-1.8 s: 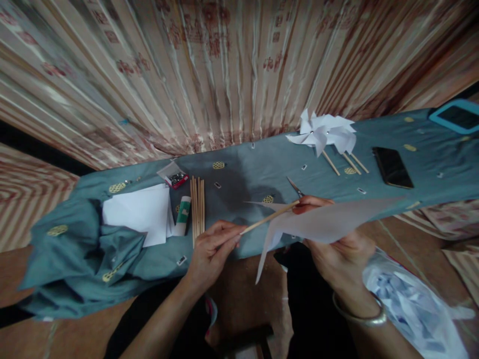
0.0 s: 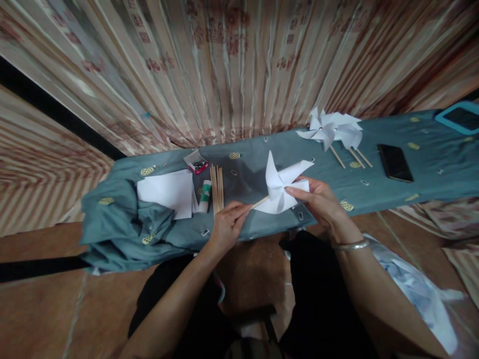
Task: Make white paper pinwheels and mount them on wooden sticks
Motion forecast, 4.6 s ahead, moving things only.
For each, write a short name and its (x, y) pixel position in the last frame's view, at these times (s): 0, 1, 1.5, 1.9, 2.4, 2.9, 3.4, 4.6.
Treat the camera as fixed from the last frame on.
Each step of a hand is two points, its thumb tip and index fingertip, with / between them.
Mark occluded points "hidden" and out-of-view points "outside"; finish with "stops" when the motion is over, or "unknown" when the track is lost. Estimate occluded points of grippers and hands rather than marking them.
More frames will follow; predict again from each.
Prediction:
white paper pinwheel: (281, 187) (272, 191) (266, 193) (264, 199) (259, 207) (260, 209) stops
wooden stick: (256, 204) (245, 213) (251, 230) (257, 239) (262, 248) stops
left hand: (248, 212)/(255, 207) (242, 218)/(249, 214) (257, 230)/(256, 227) (267, 243)/(263, 240) (270, 252)/(270, 249) (271, 252)/(271, 250) (270, 251)/(270, 250) (269, 249)/(271, 254)
right hand: (285, 190)/(285, 185) (273, 193)/(274, 190) (267, 195)/(269, 193) (264, 203)/(266, 200) (261, 212)/(264, 208) stops

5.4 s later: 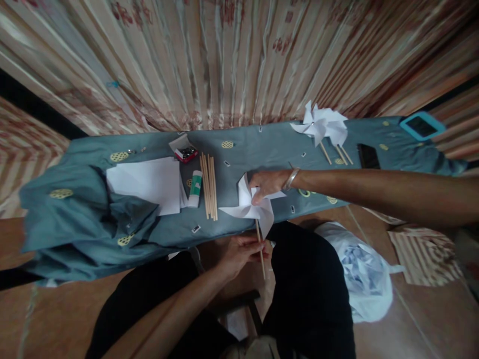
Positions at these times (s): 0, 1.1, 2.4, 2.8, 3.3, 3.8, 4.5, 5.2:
white paper pinwheel: (252, 204) (252, 205) (251, 205) (251, 204) (251, 205) (252, 205) (254, 193) (256, 158)
wooden stick: (260, 239) (261, 240) (260, 239) (260, 238) (262, 239) (263, 243) (262, 232) (267, 197)
left hand: (270, 245)/(268, 247) (271, 244)/(268, 248) (272, 248)/(269, 258) (272, 248)/(269, 257) (272, 247)/(269, 256) (274, 247)/(272, 257) (273, 240)/(271, 247) (280, 204)/(276, 209)
right hand: (254, 205)/(255, 202) (254, 205)/(257, 202) (253, 205)/(258, 201) (253, 205)/(257, 199) (253, 205)/(260, 201) (253, 207)/(258, 202) (250, 186)/(257, 187) (277, 173)/(274, 168)

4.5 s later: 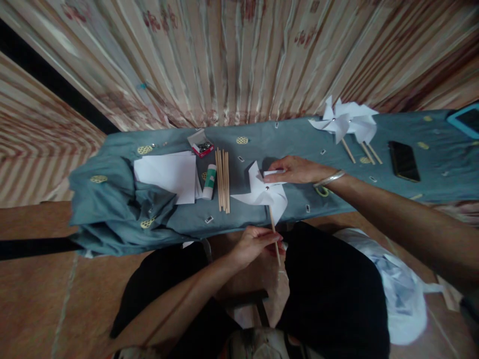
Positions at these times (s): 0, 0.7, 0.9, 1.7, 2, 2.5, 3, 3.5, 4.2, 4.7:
white paper pinwheel: (266, 187) (271, 151) (277, 149) (275, 144) (274, 142) (272, 143) (271, 144) (273, 143) (278, 143) (286, 145)
wooden stick: (273, 226) (280, 191) (283, 190) (283, 185) (281, 184) (280, 185) stops
left hand: (285, 235)/(282, 243) (294, 198)/(289, 205) (298, 196)/(292, 202) (296, 188)/(291, 195) (293, 188)/(287, 197) (292, 188)/(285, 197) (291, 187)/(284, 194) (290, 191)/(282, 192) (286, 194)/(280, 193) (276, 198)/(278, 195)
right hand: (263, 180)/(270, 182) (292, 167)/(289, 163) (295, 167)/(293, 160) (289, 171)/(288, 169) (283, 187)/(281, 188) (278, 187)/(278, 189) (278, 185)/(274, 186) (279, 183)/(275, 185) (313, 159)/(309, 163) (324, 149)/(326, 144)

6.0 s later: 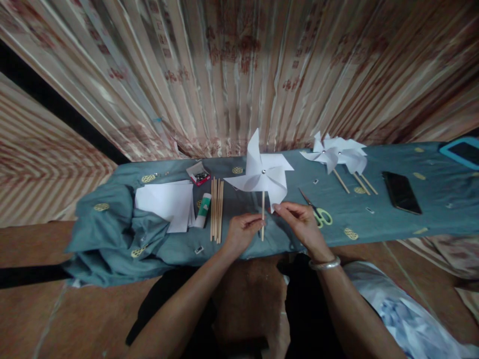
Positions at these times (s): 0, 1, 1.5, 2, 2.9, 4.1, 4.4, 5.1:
right hand: (274, 208)/(273, 216) (275, 204)/(275, 210) (268, 210)/(269, 217) (307, 186)/(304, 185) (295, 185)/(296, 186) (286, 190)/(283, 198) (284, 193)/(282, 199) (287, 192)/(286, 199)

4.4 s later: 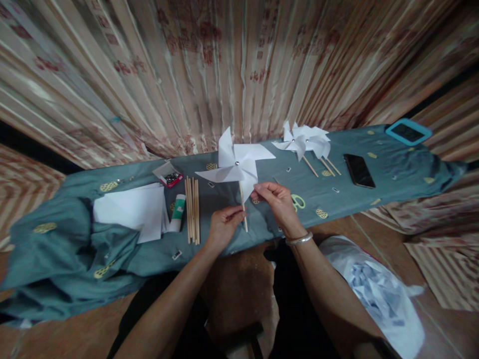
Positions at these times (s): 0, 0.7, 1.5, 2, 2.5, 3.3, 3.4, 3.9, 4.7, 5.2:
white paper pinwheel: (237, 164) (238, 164) (238, 165) (238, 165) (252, 170) (240, 165) (239, 166) (239, 165) (243, 164) (248, 164)
wooden stick: (242, 199) (243, 200) (244, 202) (243, 202) (249, 209) (243, 202) (243, 202) (243, 204) (248, 203) (252, 202)
left hand: (248, 213)/(248, 209) (248, 214)/(248, 210) (247, 215)/(248, 211) (246, 215)/(248, 210) (252, 223)/(252, 218) (249, 217)/(247, 213) (249, 216)/(247, 212) (247, 216)/(247, 211) (255, 215)/(254, 213) (257, 215)/(256, 212)
right hand: (255, 186)/(254, 192) (258, 184)/(259, 191) (248, 191)/(249, 196) (244, 195)/(247, 202) (281, 171)/(284, 165) (263, 181)/(265, 176) (260, 183)/(262, 178) (250, 190)/(252, 185) (244, 193)/(248, 193) (253, 191)/(254, 196)

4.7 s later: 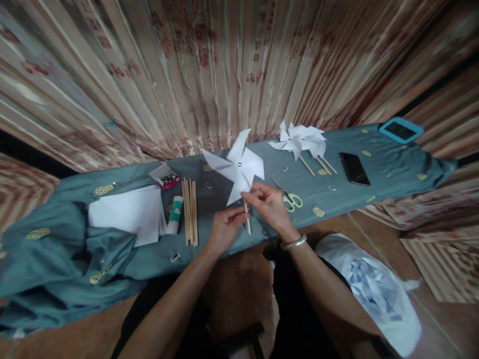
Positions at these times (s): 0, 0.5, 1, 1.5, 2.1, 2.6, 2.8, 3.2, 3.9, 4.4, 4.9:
white paper pinwheel: (239, 165) (244, 164) (257, 169) (250, 167) (247, 166) (246, 166) (245, 166) (244, 165) (250, 150) (281, 138) (283, 143)
wooden stick: (245, 203) (249, 202) (255, 208) (252, 204) (250, 202) (250, 203) (249, 204) (248, 203) (256, 189) (295, 162) (296, 166)
left hand: (253, 215)/(252, 213) (255, 215)/(254, 212) (258, 223)/(258, 218) (255, 218)/(254, 214) (254, 216)/(254, 213) (255, 216)/(254, 213) (254, 216)/(254, 213) (253, 216)/(254, 210) (251, 214)/(251, 206) (240, 219)/(242, 212) (237, 222)/(239, 215)
right hand: (241, 193)/(245, 193) (250, 191)/(251, 196) (281, 174)/(285, 168) (274, 178)/(278, 174) (265, 184)/(267, 179) (256, 190)/(259, 184) (253, 192)/(256, 186) (245, 198)/(250, 197) (253, 192)/(253, 195) (291, 166)/(292, 167) (292, 166)/(295, 167)

